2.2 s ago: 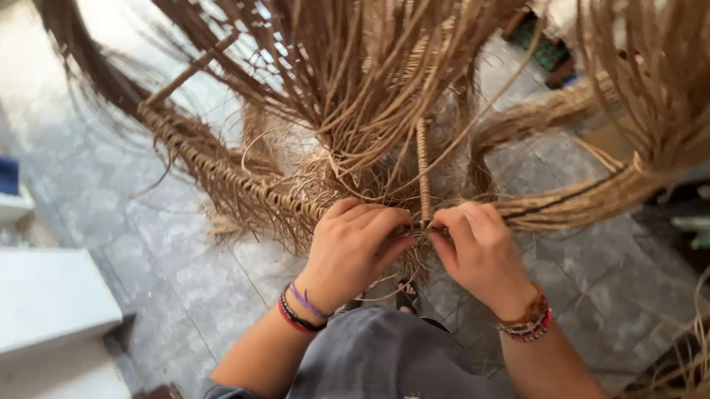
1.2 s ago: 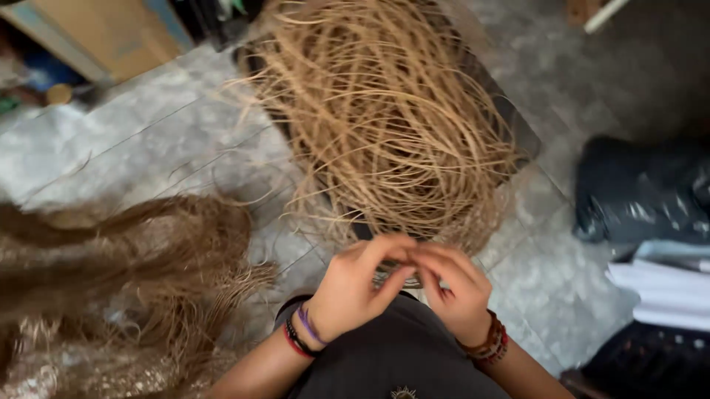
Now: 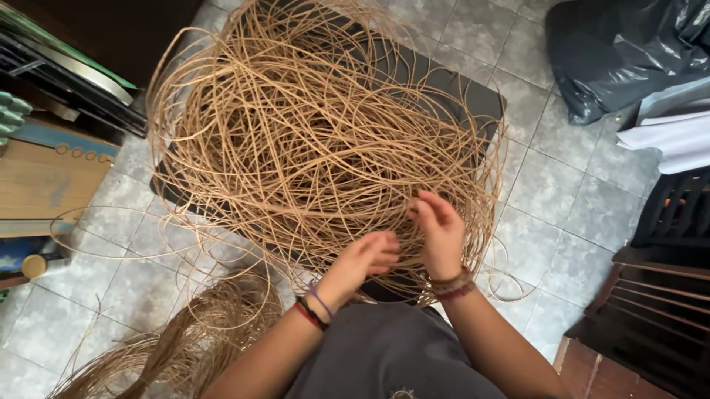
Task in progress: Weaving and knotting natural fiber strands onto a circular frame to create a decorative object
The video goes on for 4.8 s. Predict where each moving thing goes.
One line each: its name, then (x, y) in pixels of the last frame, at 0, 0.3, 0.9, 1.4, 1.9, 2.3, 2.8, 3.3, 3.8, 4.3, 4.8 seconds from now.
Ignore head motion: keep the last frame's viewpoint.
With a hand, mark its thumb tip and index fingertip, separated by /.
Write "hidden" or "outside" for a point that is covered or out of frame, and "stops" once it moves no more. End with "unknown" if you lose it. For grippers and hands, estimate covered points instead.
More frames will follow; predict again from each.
single long tan fiber strand: (408, 211) (300, 199) (423, 264) (478, 266) (473, 266) (483, 262) (511, 312) (553, 317) (503, 356) outside outside
left hand: (382, 239)/(394, 234) (290, 200)/(305, 200) (444, 305)/(461, 265) (472, 272)/(485, 277) (420, 231)/(446, 242) (388, 245)/(407, 252) (501, 294)/(517, 300) (539, 327)/(544, 344) (403, 366)/(420, 348) outside outside
right hand: (418, 201)/(420, 189) (469, 218)/(474, 208) (459, 288)/(457, 304) (511, 292)/(492, 302) (545, 326)/(511, 322) (570, 292)/(548, 284) (560, 319)/(537, 316) (586, 326)/(571, 321) (576, 346)/(596, 350) (486, 394)/outside outside

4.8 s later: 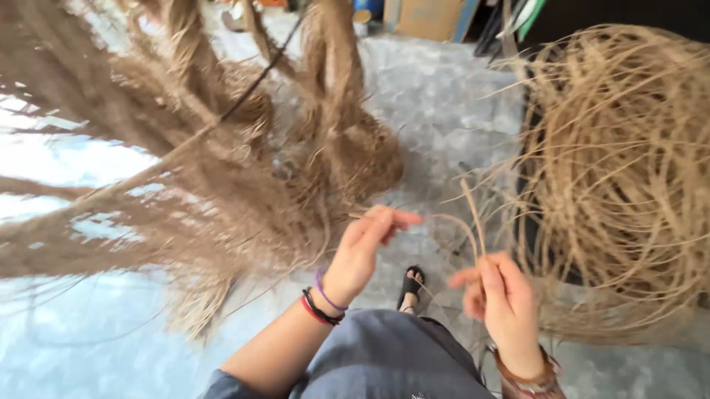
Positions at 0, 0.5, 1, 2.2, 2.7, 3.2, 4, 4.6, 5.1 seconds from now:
single long tan fiber strand: (466, 227) (307, 290) (285, 284) (275, 220) (258, 235) (242, 239) (271, 191) (247, 154) (241, 139)
left hand: (388, 214)/(419, 223) (270, 283)/(305, 264) (278, 325)/(289, 310) (282, 230)/(258, 191) (245, 256)/(252, 249) (203, 276)/(211, 276) (246, 206)/(250, 213) (243, 186)/(245, 185) (290, 146)/(269, 150)
right hand: (485, 263)/(477, 282) (340, 292)/(331, 292) (315, 289)/(314, 296) (280, 224)/(287, 224) (259, 230)/(271, 233) (283, 216)/(292, 219) (299, 173)/(308, 186) (274, 122)/(269, 130) (222, 123)/(219, 125)

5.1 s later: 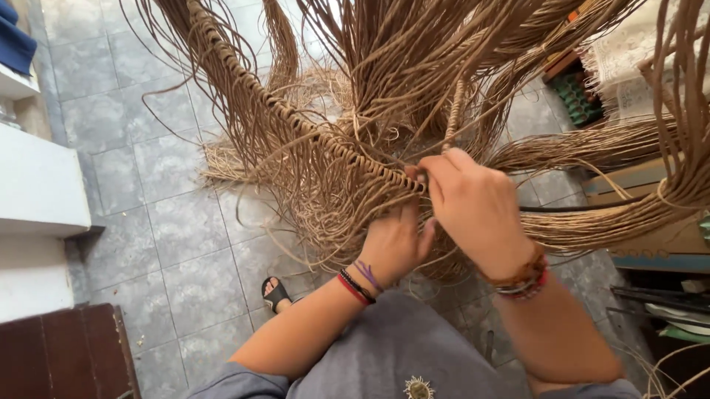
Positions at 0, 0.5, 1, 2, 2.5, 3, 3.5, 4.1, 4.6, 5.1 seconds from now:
single long tan fiber strand: (417, 183) (430, 231) (444, 219) (424, 214) (424, 213) (425, 214) (423, 211) stops
left hand: (434, 224)/(417, 202) (424, 255)/(416, 264) (444, 217)/(440, 212) (371, 214)/(359, 211) (305, 188)/(296, 168) (291, 190)/(296, 142) (330, 208)/(345, 192) (411, 221)/(396, 211) (384, 216)/(385, 217) (351, 197)/(367, 194)
right hand: (428, 173)/(423, 168) (438, 230)/(439, 200) (432, 232)/(445, 235) (427, 225)/(417, 239) (427, 231)/(422, 237) (431, 224)/(420, 234) (425, 229)/(419, 237) stops

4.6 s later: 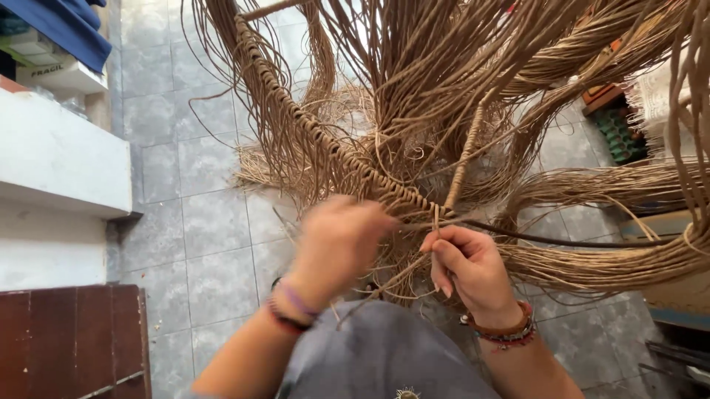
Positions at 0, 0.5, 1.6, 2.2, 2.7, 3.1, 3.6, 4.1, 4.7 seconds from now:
circular frame with knotted fiber strands: (386, 137) (386, 137) (386, 137) (396, 125) (388, 129) (386, 137) (387, 142) (388, 137) (395, 135)
left hand: (390, 223)/(391, 225) (360, 202)/(376, 201) (409, 164)/(406, 215) (408, 136)/(415, 184) (386, 131)/(403, 179) (382, 237)/(390, 261) (399, 272)/(386, 288) (383, 263)/(429, 260) (227, 164)/(250, 161)
right hand: (435, 244)/(425, 248) (433, 246)/(421, 251) (436, 248)/(435, 239) (448, 250)/(436, 248) (434, 258)/(425, 254) (412, 270)/(412, 267) (443, 225)/(460, 232) (437, 226)/(465, 225) (254, 199)/(279, 161)

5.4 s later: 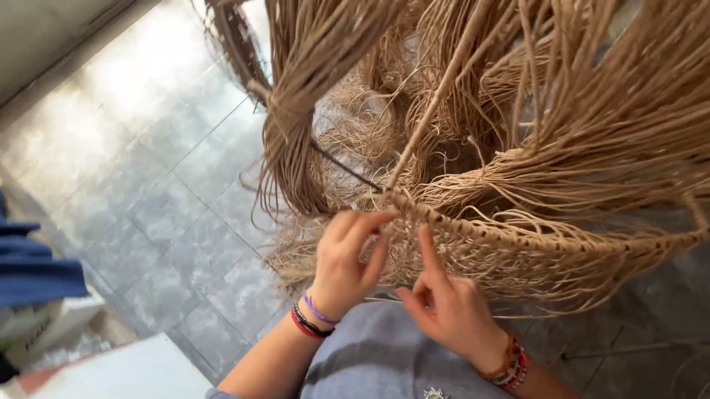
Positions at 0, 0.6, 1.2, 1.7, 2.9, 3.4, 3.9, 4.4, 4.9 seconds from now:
left hand: (387, 232)/(396, 219) (380, 202)/(386, 199) (394, 222)/(398, 218) (401, 232)/(405, 229) (428, 223)/(413, 220) (428, 221)/(415, 220) (428, 221)/(415, 222) (430, 224)/(421, 224) (484, 239)/(477, 237)
right hand: (399, 293)/(424, 234) (355, 277)/(395, 227) (368, 281)/(415, 234) (376, 287)/(422, 237) (387, 294)/(438, 243) (399, 296)/(451, 247) (402, 299)/(452, 248) (417, 303)/(473, 255) (431, 302)/(472, 257)

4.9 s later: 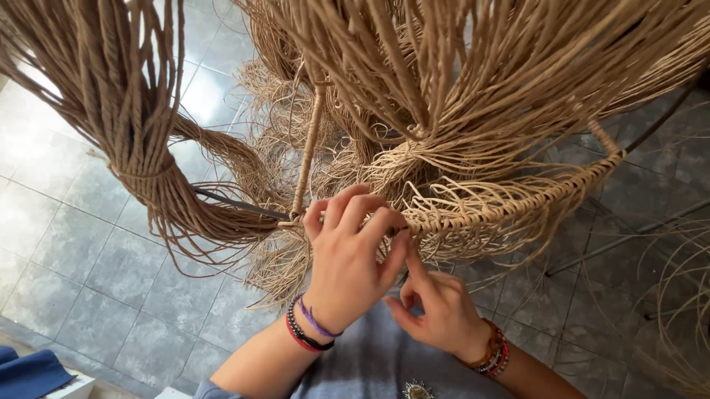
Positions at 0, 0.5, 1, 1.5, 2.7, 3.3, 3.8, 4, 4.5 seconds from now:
circular frame with knotted fiber strands: (413, 146) (420, 146) (420, 148) (423, 148) (443, 145) (447, 144) (451, 145) (453, 141) (459, 140)
left hand: (406, 229)/(400, 227) (407, 230)/(399, 230) (400, 228)/(393, 231) (402, 229)/(393, 232) (456, 218)/(451, 223) (451, 217)/(449, 224) (510, 211)/(486, 204) (514, 201)/(500, 206) (509, 202)/(500, 206)
right hand: (386, 297)/(410, 242) (397, 295)/(424, 241) (405, 294)/(433, 237) (418, 291)/(451, 236) (451, 286)/(475, 230) (458, 282)/(488, 223) (463, 280)/(492, 219) (467, 278)/(494, 218) (482, 272)/(510, 215)

